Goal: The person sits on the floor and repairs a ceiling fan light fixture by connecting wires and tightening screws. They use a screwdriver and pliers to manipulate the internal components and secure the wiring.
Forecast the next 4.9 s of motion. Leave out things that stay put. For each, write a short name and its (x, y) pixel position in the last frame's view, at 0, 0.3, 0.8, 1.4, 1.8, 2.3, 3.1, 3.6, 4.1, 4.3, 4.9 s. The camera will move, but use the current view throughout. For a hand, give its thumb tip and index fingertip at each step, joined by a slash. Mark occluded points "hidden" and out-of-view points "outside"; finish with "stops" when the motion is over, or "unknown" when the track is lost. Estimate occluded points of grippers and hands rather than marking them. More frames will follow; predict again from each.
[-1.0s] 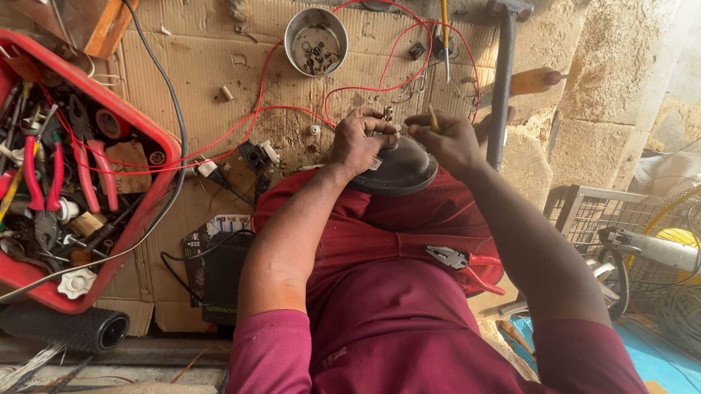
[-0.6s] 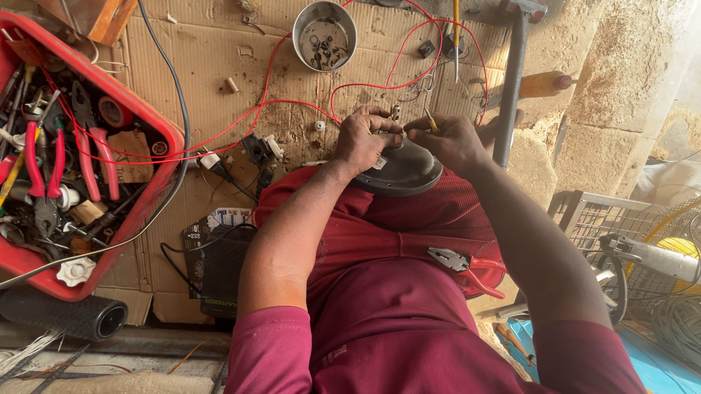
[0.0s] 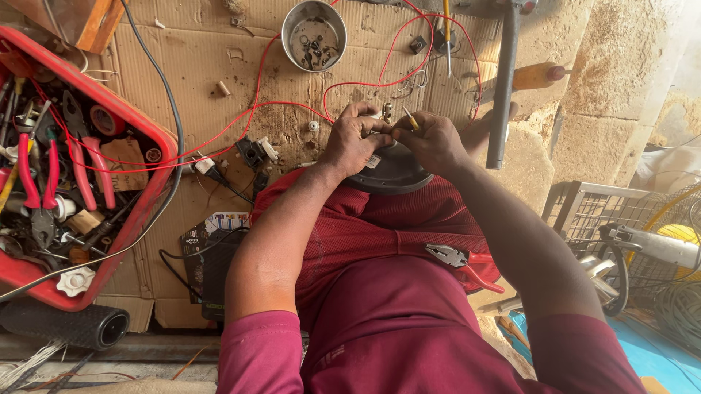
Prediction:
small yellow screwdriver: (413, 121) (449, 111) (435, 144) (423, 145) (422, 142) (420, 140) (424, 141) (425, 138) (425, 137) (423, 138) (414, 138)
left hand: (390, 142)/(388, 130) (385, 145)/(387, 134) (381, 138)/(384, 133) (381, 138)/(382, 132) (381, 136)/(381, 132) (382, 136)/(382, 133) (383, 135)/(383, 133) (392, 131)/(390, 129) (385, 131)/(376, 120) stops
right hand: (395, 134)/(397, 132) (428, 126)/(430, 116) (438, 156)/(439, 134) (429, 148)/(429, 138) (424, 137)/(427, 139) (426, 134)/(431, 148) (422, 147)/(425, 141) (423, 145)/(427, 139) (422, 143)/(427, 133) (420, 143)/(425, 133) (419, 136)/(429, 156)

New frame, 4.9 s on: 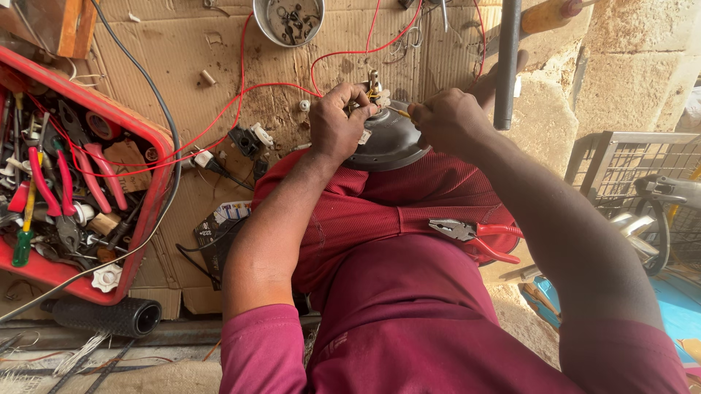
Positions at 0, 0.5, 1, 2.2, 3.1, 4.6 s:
round dark grey fan fixture: (387, 136) (388, 136) (389, 137) (389, 139) (386, 136) (376, 125)
small yellow screwdriver: (407, 114) (416, 114) (409, 111) (414, 119) (406, 114) (430, 108)
left hand: (374, 107)/(365, 103) (373, 106)/(365, 103) (374, 106)/(365, 104) (376, 109)/(365, 107) (373, 109)/(361, 107) (165, 80)/(169, 78)
right hand: (413, 111)/(425, 133) (405, 117)/(413, 105) (411, 108)/(421, 114) (405, 122)/(413, 103) (409, 119)/(415, 115) (414, 72)/(418, 63)

